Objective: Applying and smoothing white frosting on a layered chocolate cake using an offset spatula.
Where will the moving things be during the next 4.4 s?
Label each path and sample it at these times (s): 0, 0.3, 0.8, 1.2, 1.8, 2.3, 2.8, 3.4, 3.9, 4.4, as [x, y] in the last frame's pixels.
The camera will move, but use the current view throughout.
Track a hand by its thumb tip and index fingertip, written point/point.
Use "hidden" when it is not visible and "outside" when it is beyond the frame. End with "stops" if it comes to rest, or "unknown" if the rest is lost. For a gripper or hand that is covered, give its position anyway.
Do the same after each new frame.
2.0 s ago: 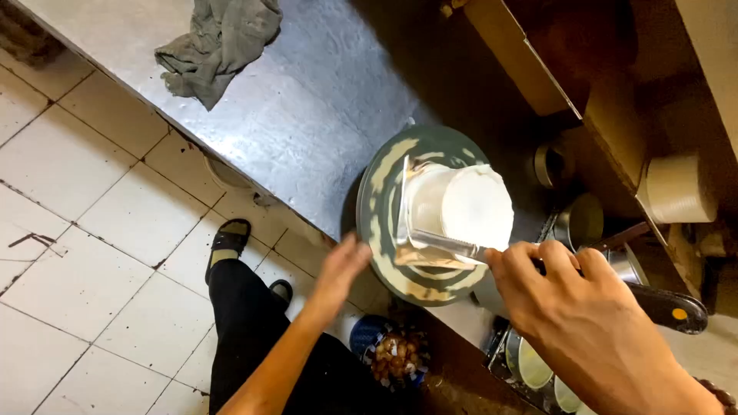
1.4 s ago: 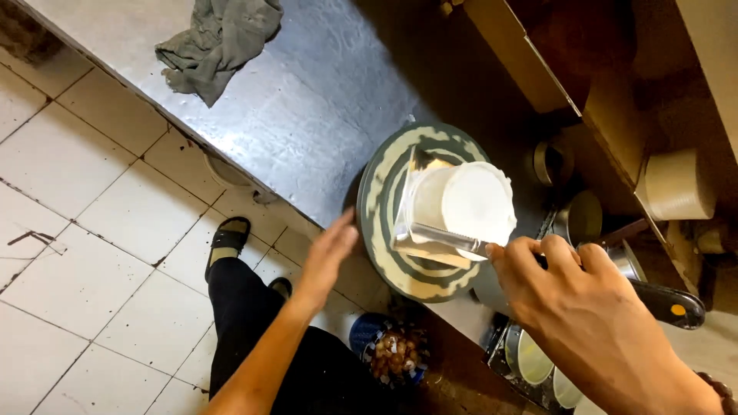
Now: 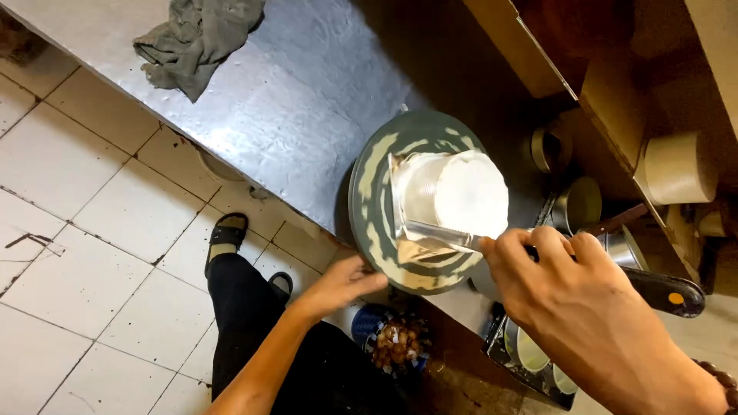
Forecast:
offset spatula with black handle: [540, 257] [541, 256] [540, 255] [543, 259] [550, 273] [523, 326] [544, 358] [503, 329] outside [493, 345]
worn green cake turntable: [422, 203] [421, 202] [421, 202] [421, 202] [420, 202] [408, 208] [396, 201] stops
white frosted cake on foil board: [454, 197] [453, 197] [455, 196] [457, 197] [456, 202] [430, 202] [423, 199] stops
left hand: [384, 283]/[389, 263] [349, 222]/[347, 197] [376, 265]/[381, 251] [385, 272]/[387, 256] [339, 226]/[340, 205] [363, 261]/[348, 221] [328, 311]/[321, 285] [253, 321]/[259, 305] unknown
right hand: [537, 271]/[496, 227] [538, 273]/[499, 228] [544, 274]/[502, 227] [543, 273]/[501, 225] [552, 278]/[533, 250] [555, 351]/[533, 323] [537, 396]/[550, 368] [507, 336]/[497, 344] outside [494, 368]/[486, 358]

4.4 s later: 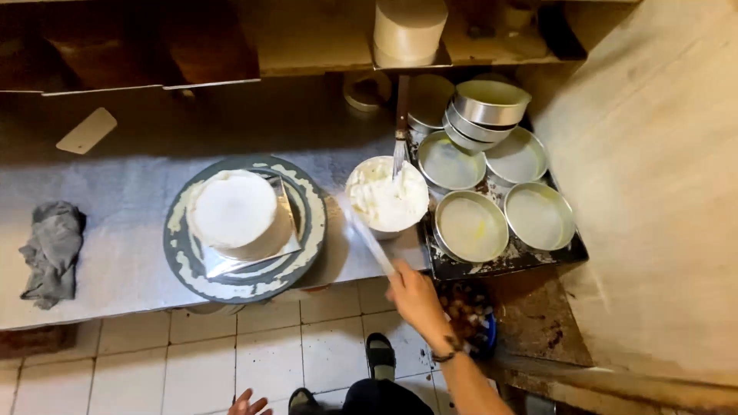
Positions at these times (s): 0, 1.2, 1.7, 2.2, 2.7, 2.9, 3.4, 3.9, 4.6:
offset spatula with black handle: [383, 261] [393, 303] [308, 277] [297, 267] [297, 263] [297, 260] [296, 257] [301, 260] [304, 262]
left hand: [243, 388]/[256, 379] [192, 289]/[207, 280] [165, 288]/[203, 274] [166, 304]/[196, 288] [170, 308]/[207, 296] [188, 307]/[223, 302] [141, 286]/[159, 276] [144, 292]/[159, 277] [136, 300]/[156, 283]
right hand: [394, 277]/[391, 274] [411, 333]/[410, 318] [323, 286]/[316, 275] [313, 274]/[308, 263] [311, 269]/[305, 259] [310, 266]/[305, 256] [308, 262]/[302, 251] [316, 265]/[311, 255] [317, 265]/[312, 256]

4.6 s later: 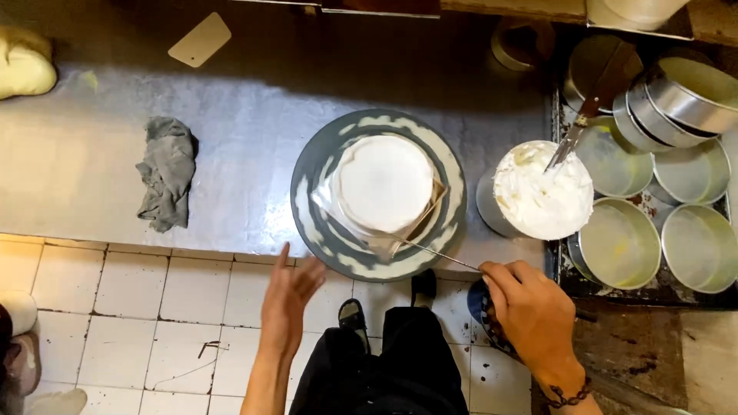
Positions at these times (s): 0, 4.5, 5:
offset spatula with black handle: [473, 269] [499, 239] [495, 245]
worn green cake turntable: [378, 196] [392, 185] [363, 180]
white frosted cake on foil board: [384, 187] [401, 166] [370, 167]
left hand: [284, 268]/[288, 242] [324, 252]/[316, 232] [308, 235]/[305, 218]
right hand: [490, 277]/[486, 265] [478, 245]/[467, 245] unknown

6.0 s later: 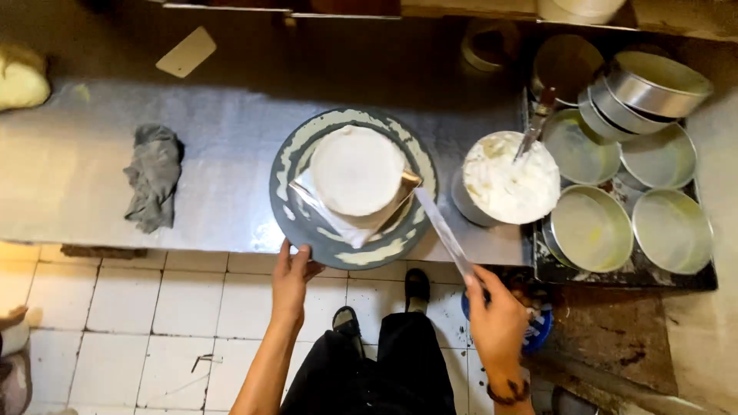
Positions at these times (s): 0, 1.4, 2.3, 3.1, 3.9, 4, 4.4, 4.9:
offset spatula with black handle: [459, 259] [427, 275] [522, 250] [427, 262] [411, 280] stops
left hand: [304, 248]/[298, 232] [304, 248]/[312, 239] [281, 243]/[299, 236] [293, 245]/[300, 236] [337, 267]/[348, 264] [316, 256]/[328, 253] [332, 262]/[343, 264] [329, 258]/[338, 257]
right hand: [470, 281]/[476, 268] [439, 292]/[442, 284] [524, 302]/[526, 266] [437, 283]/[441, 275] [423, 301]/[428, 294] stops

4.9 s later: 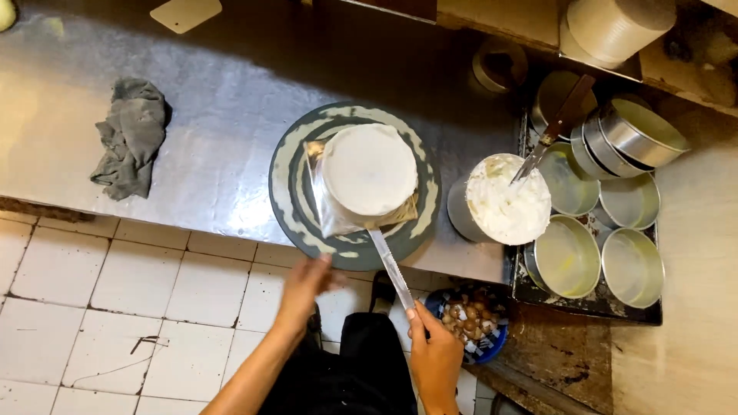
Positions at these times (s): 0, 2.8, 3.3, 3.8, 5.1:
offset spatula with black handle: [401, 288] hidden hidden hidden [412, 218]
white frosted cake on foil board: [367, 173] [377, 179] [375, 171] [364, 176] [350, 177]
left hand: [326, 259]/[332, 258] [269, 274]/[268, 258] [333, 255]/[340, 246] [280, 240]/[279, 221] [291, 247]/[297, 238]

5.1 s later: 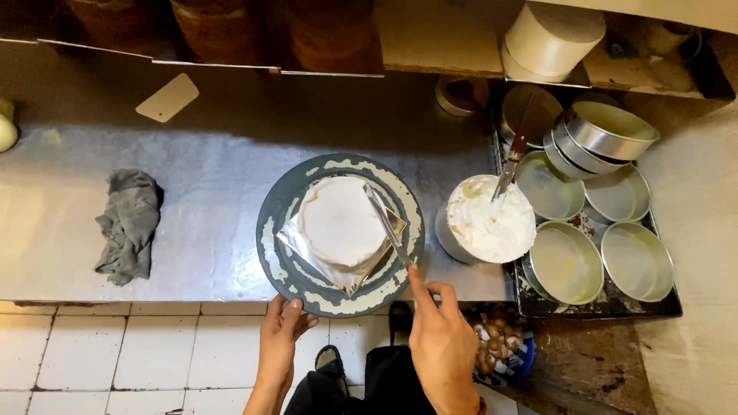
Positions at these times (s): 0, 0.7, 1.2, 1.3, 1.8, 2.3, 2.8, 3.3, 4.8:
offset spatula with black handle: [404, 256] [505, 320] [516, 299] [519, 319] [440, 266] [409, 260] [389, 272] [474, 321] [411, 260]
white frosted cake on foil board: [343, 224] [331, 222] [326, 221] [327, 222] [341, 221] [339, 222] [339, 222] [329, 221] [338, 222]
left hand: [296, 303]/[301, 292] [267, 307]/[280, 301] [291, 304]/[306, 298] [292, 304]/[307, 302] [281, 288]/[288, 275] [282, 294]/[292, 280] [286, 297]/[297, 289] [254, 310]/[271, 300] [286, 301]/[297, 298]
right hand: [424, 308]/[414, 268] [497, 348]/[495, 326] [524, 363]/[520, 316] [543, 396]/[529, 345] [457, 326]/[454, 285] [425, 313]/[417, 270] [408, 325]/[397, 281] [483, 343]/[484, 313] [426, 320]/[421, 277]

